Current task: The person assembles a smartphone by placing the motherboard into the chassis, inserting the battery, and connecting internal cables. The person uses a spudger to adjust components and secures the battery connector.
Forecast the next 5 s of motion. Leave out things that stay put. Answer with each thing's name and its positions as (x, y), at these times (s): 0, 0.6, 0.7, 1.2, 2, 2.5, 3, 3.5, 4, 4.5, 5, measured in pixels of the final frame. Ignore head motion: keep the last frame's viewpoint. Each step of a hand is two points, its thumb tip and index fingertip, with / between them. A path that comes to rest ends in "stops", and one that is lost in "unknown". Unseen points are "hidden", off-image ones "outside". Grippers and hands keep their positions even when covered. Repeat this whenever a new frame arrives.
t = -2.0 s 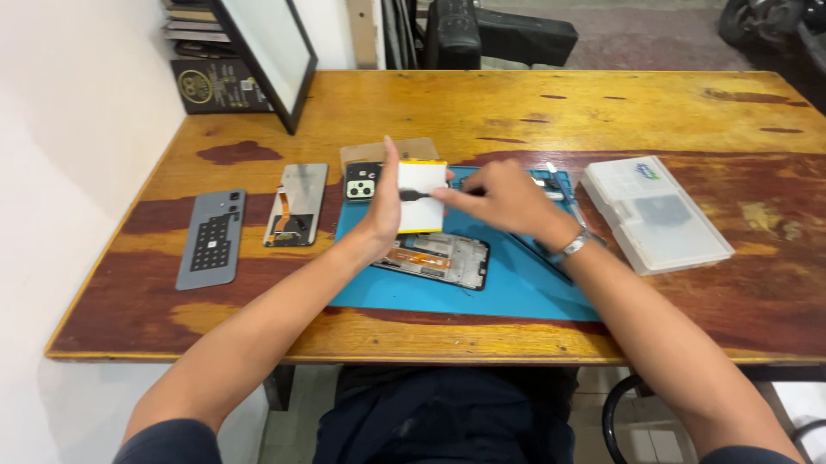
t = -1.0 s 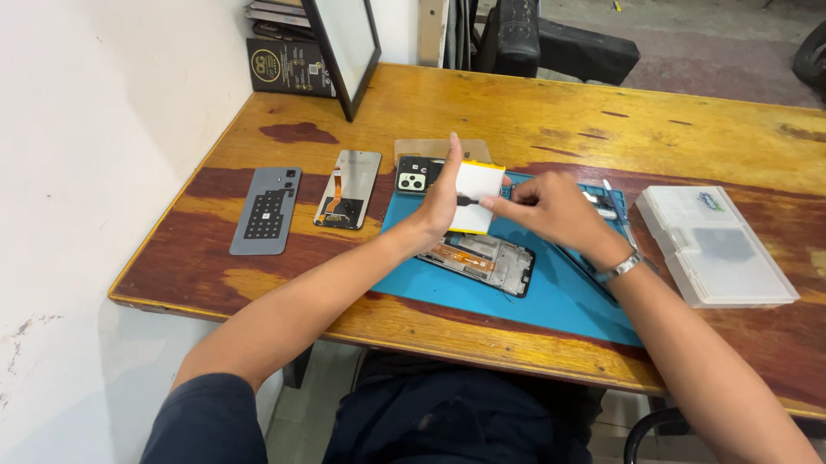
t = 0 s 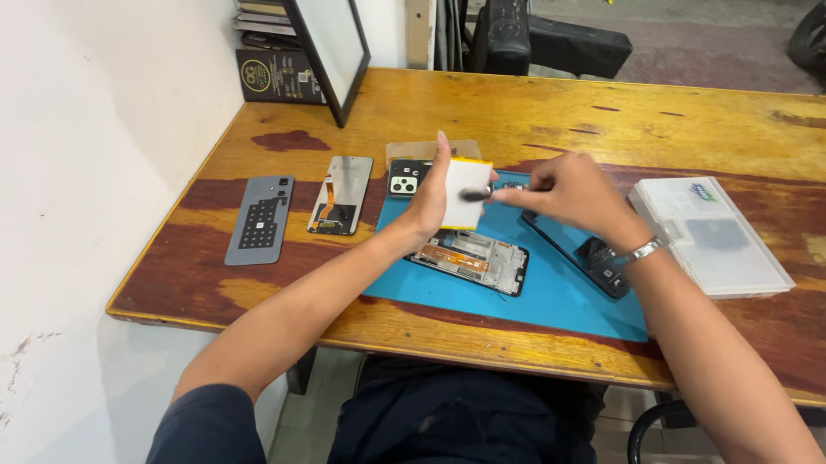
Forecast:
white phone battery with yellow edges: (465, 195) (455, 159) (456, 167) (506, 187) (540, 154) (538, 213) (514, 258) stops
small black cleaning brush: (503, 193) (485, 220) (499, 228) stops
phone chassis with orange flex cable: (469, 259) (469, 259) (469, 259) (469, 259) (468, 256) (505, 155) (407, 83) (401, 89) (471, 150) (499, 175) (493, 180)
left hand: (438, 136)/(495, 179) (453, 127)/(441, 125) (462, 142)/(443, 134) (508, 216)/(483, 189) (457, 231)/(469, 223) (468, 157)/(477, 159) (380, 78)/(410, 116) (376, 88)/(428, 98) (488, 197)/(480, 156) (396, 171)/(345, 104) (371, 186)/(344, 167)
right hand: (502, 201)/(542, 211) (511, 225)/(527, 217) (513, 225)/(526, 214) (506, 201)/(515, 184) (535, 172)/(543, 146) (517, 200)/(516, 186) (500, 245)/(520, 245) (567, 151)/(586, 157) (517, 212)/(519, 138) (509, 221)/(524, 166) (506, 229)/(521, 169)

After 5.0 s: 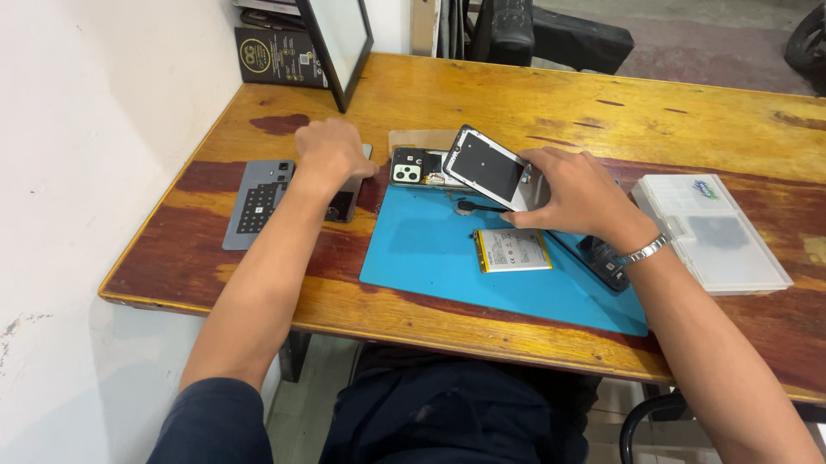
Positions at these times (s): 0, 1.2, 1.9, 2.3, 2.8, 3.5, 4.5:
phone chassis with orange flex cable: (497, 171) (495, 184) (495, 184) (495, 186) (489, 198) (491, 223) (496, 207)
phone display panel with silver back: (343, 187) (331, 179) (327, 175) (334, 175) (364, 165) (502, 180) (565, 120)
left hand: (371, 173)/(344, 152) (362, 156)/(329, 134) (357, 157)/(328, 133) (360, 166)/(345, 148) (384, 114)/(367, 115) (448, 107)/(463, 115) (449, 229)/(461, 162)
right hand: (507, 221)/(525, 162) (507, 235)/(520, 163) (506, 236)/(521, 162) (508, 236)/(517, 164) (500, 245)/(516, 181) (489, 214)/(470, 177) (552, 155)/(542, 131)

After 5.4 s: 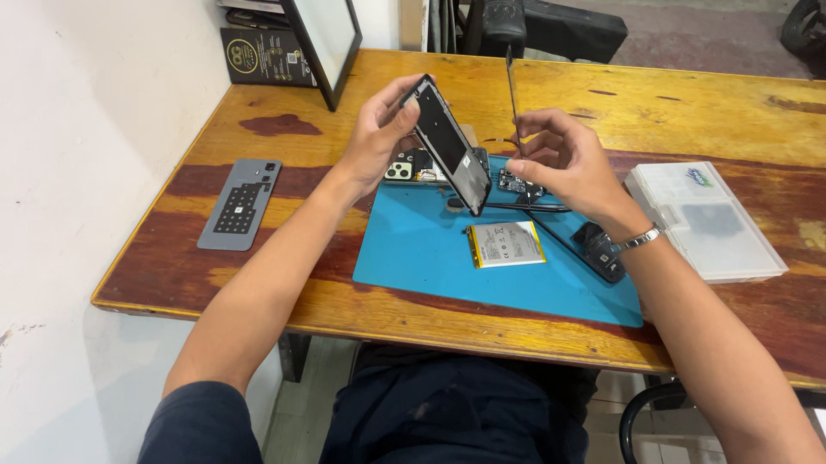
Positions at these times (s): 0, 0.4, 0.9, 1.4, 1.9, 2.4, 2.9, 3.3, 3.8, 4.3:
phone chassis with orange flex cable: (448, 143) (446, 144) (445, 151) (448, 160) (450, 164) (443, 139) (454, 146) (463, 159) stops
phone display panel with silver back: (516, 119) (506, 128) (499, 132) (497, 131) (496, 129) (492, 134) (488, 138) (477, 146) (473, 153) (472, 154)
left hand: (416, 104)/(433, 80) (405, 100)/(430, 78) (405, 108)/(437, 83) (411, 118)/(445, 91) (416, 121)/(447, 96) (394, 94)/(420, 79) (416, 110)/(428, 86) (432, 142)/(443, 98) (442, 161)/(449, 94) (435, 158)/(447, 94)
right hand: (511, 167)/(516, 125) (506, 180)/(507, 135) (501, 188)/(499, 136) (499, 187)/(498, 136) (498, 186)/(500, 136) (499, 190)/(495, 139) (494, 187)/(494, 139) (489, 192)/(492, 141) (483, 202)/(485, 140) (481, 205)/(483, 140)

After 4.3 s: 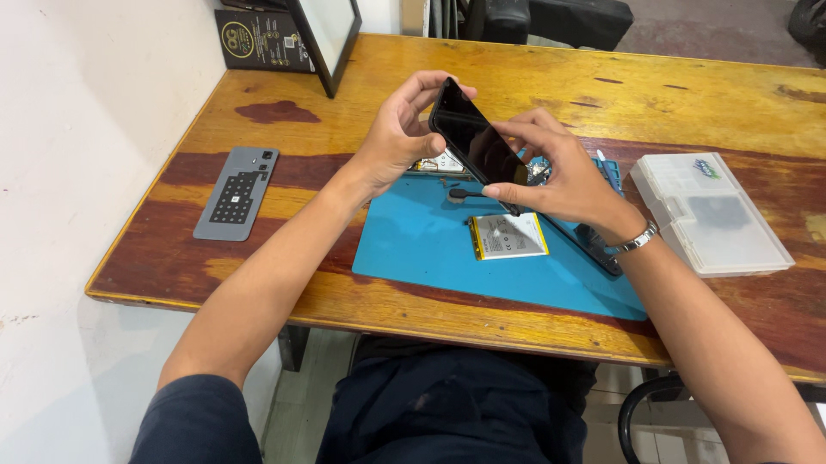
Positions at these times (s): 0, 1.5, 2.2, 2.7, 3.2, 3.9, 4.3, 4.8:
phone chassis with orange flex cable: (478, 147) (479, 143) (484, 135) (491, 131) (404, 103) (441, 143) (469, 177) (478, 179)
small blue motherboard: (524, 171) (524, 171) (524, 171) (524, 171) (524, 171) (529, 157) (543, 121) (522, 124)
left hand: (443, 147)/(455, 79) (449, 124)/(449, 75) (447, 99)/(454, 97) (471, 125)/(486, 127) (383, 77)/(409, 80) (435, 107)/(452, 117) (473, 154)/(480, 149) (489, 162)/(497, 150)
right hand: (488, 196)/(492, 128) (485, 201)/(472, 118) (510, 139)/(497, 141) (519, 135)/(507, 140) (568, 103)/(562, 122) (513, 170)/(533, 147) (551, 120)/(560, 113) (535, 120)/(533, 105)

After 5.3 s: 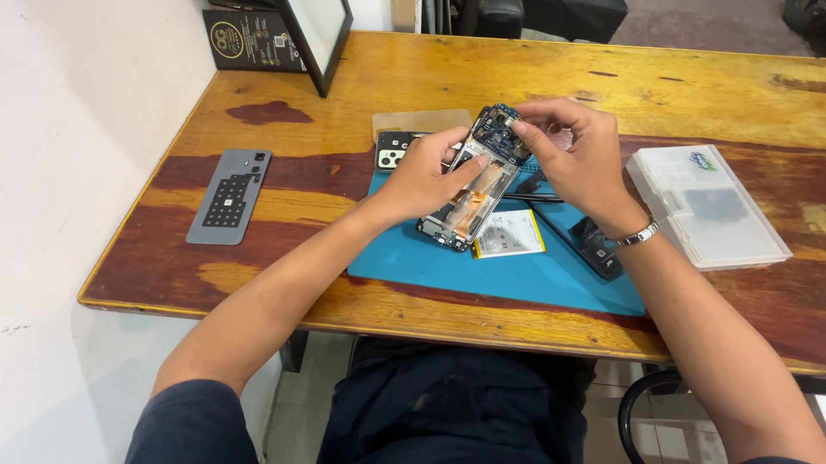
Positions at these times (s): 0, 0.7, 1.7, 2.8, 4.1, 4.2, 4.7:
small blue motherboard: (502, 134) (494, 139) (492, 131) (491, 126) (481, 119) stops
left hand: (485, 161)/(489, 153) (486, 153)/(489, 150) (478, 141)/(485, 137) (478, 135)/(489, 131) (472, 131)/(480, 133) stops
right hand: (516, 127)/(516, 111) (504, 134)/(505, 114) (497, 161)/(503, 101) (495, 154)/(508, 110) (494, 149)/(506, 104) (494, 146)/(504, 107) (502, 143)/(502, 106)

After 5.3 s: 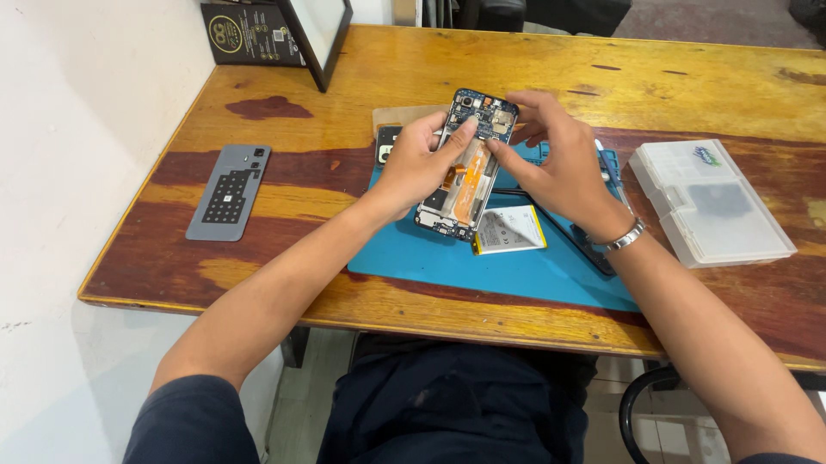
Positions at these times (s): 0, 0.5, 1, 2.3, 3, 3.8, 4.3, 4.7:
small blue motherboard: (483, 116) (467, 107) (467, 107) (470, 115) (475, 120) stops
left hand: (471, 124)/(479, 132) (457, 110)/(465, 124) (458, 113)/(467, 122) (470, 121)/(478, 122) (471, 124)/(480, 123) (480, 142)/(485, 124) (465, 118)/(486, 128) (458, 114)/(483, 125)
right hand: (492, 148)/(509, 98) (480, 163)/(482, 136) (476, 160)/(477, 134) (490, 139)/(493, 151) (485, 143)/(494, 150) (490, 141)/(494, 144) (495, 133)/(489, 135) (488, 139)/(494, 146)

